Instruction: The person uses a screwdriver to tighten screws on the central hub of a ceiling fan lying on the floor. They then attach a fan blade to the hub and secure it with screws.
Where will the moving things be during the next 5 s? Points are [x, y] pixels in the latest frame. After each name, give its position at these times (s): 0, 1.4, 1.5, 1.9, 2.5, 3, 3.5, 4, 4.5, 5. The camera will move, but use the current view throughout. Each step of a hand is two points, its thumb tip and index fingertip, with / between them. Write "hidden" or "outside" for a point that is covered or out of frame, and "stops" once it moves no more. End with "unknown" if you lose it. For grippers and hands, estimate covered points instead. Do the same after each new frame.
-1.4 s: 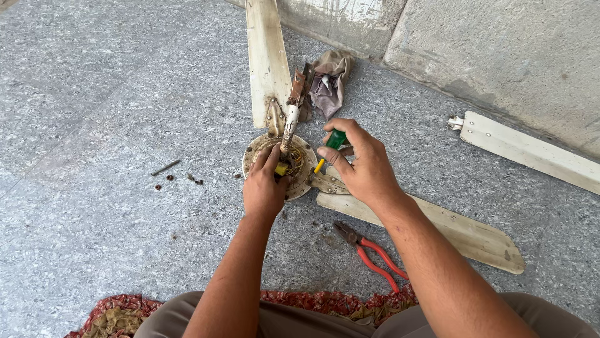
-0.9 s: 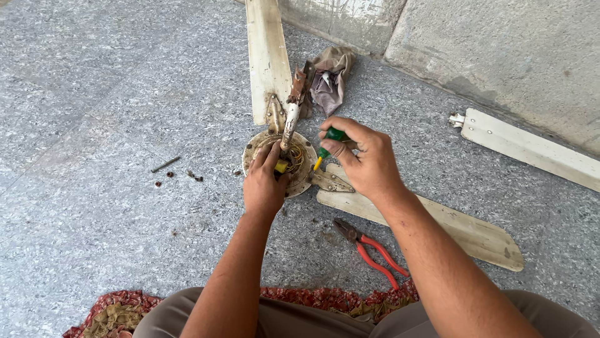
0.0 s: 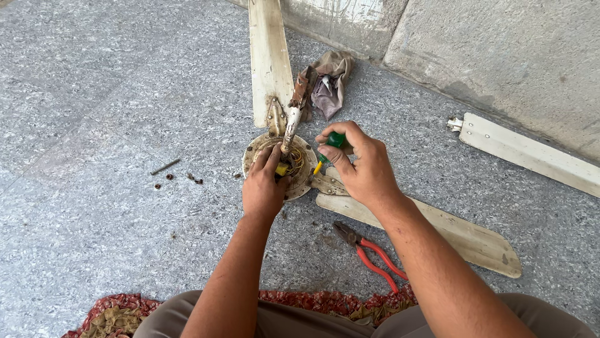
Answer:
left hand: [288, 182]/[277, 145] [291, 181]/[278, 143] [291, 181]/[278, 143] [291, 181]/[278, 143] [291, 179]/[278, 142] [289, 180]/[278, 143] [293, 183]/[276, 147] [299, 185]/[275, 147] stops
right hand: [321, 150]/[324, 138] [324, 144]/[328, 131] [324, 144]/[328, 131] [316, 149]/[324, 136] [325, 147]/[330, 133] [323, 147]/[329, 134] [328, 154]/[326, 135] [328, 159]/[328, 144] [335, 150]/[337, 137] [326, 149]/[329, 136]

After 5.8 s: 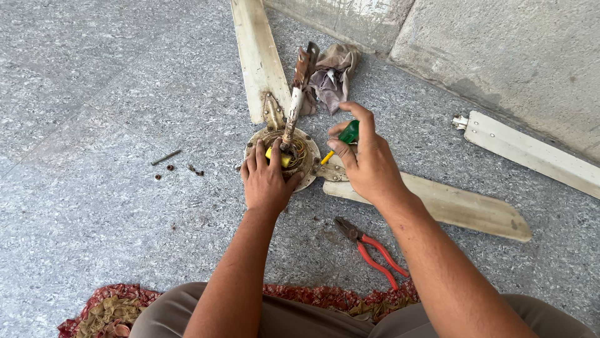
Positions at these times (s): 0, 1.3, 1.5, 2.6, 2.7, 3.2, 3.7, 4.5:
right hand: [331, 143]/[345, 111] [322, 136]/[341, 120] [332, 129]/[335, 112] [327, 146]/[326, 134] [325, 147]/[329, 135] [332, 137]/[336, 121] [327, 139]/[339, 125] [326, 137]/[328, 121]

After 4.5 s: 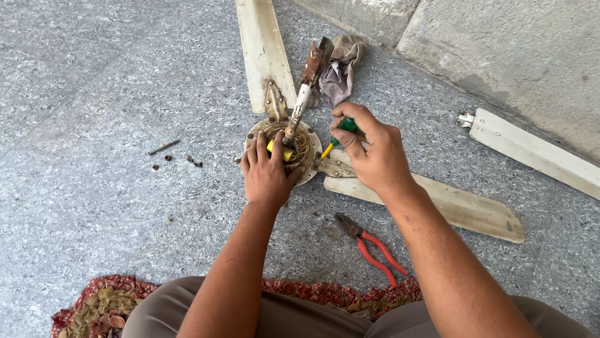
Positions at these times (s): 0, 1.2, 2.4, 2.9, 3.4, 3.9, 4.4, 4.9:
green and yellow screwdriver: [335, 141] [340, 140] [337, 137] [340, 135] [343, 133] [343, 134] [345, 130] [343, 134]
right hand: [332, 131]/[333, 114] [331, 124]/[342, 105] [341, 129]/[339, 87] [333, 130]/[345, 111] [345, 122]/[346, 86] [335, 127]/[350, 114] [349, 122]/[346, 84] [338, 123]/[343, 105]

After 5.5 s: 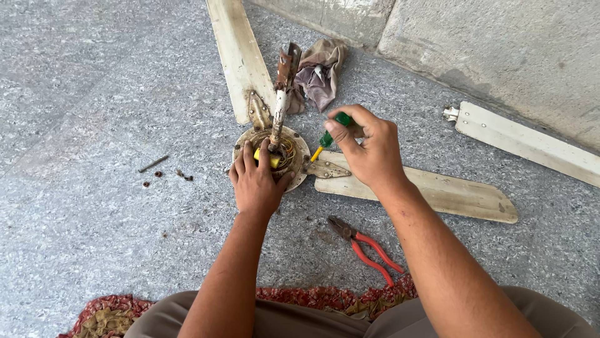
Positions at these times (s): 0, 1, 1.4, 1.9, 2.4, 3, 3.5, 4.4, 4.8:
right hand: [328, 125]/[329, 120] [339, 121]/[332, 94] [323, 133]/[323, 120] [327, 130]/[317, 109] [323, 127]/[331, 128] [336, 122]/[327, 105] [323, 126]/[332, 127] [328, 123]/[329, 127] [331, 125]/[333, 113]

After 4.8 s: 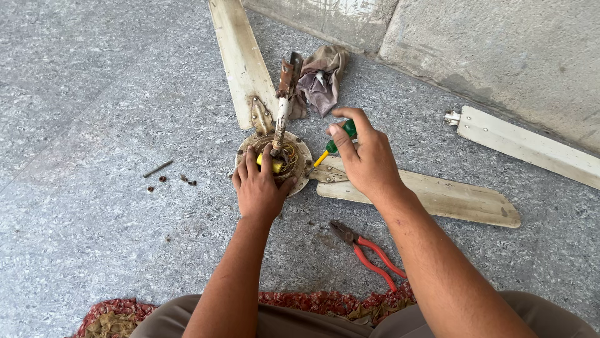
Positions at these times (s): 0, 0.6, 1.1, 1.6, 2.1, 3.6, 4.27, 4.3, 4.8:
green and yellow screwdriver: [332, 146] [326, 147] [334, 151] [324, 156] [328, 152] [335, 149] [336, 149] [336, 149] [328, 151]
right hand: [334, 130]/[336, 120] [330, 131]/[321, 118] [334, 131]/[332, 117] [318, 147]/[311, 121] [321, 138]/[317, 125] [334, 140]/[341, 138] [336, 140]/[340, 138] [336, 140]/[340, 138] [330, 150]/[329, 142]

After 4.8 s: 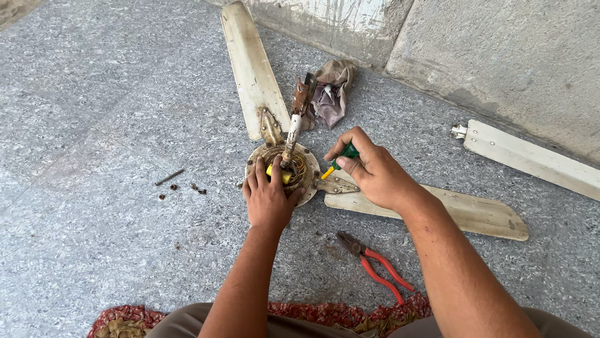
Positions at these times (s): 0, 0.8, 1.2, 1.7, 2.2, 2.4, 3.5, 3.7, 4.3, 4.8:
green and yellow screwdriver: [337, 164] [337, 163] [334, 166] [346, 160] [347, 160] [352, 158] [340, 163] [332, 165] [335, 166] [342, 159]
right hand: [338, 163]/[338, 155] [335, 155]/[341, 148] [335, 157]/[340, 151] [349, 146]/[358, 140] [355, 156]/[357, 149] [364, 151]/[365, 143] [338, 152]/[345, 146] [330, 158]/[337, 151] [332, 157]/[340, 150] [344, 148]/[348, 140]

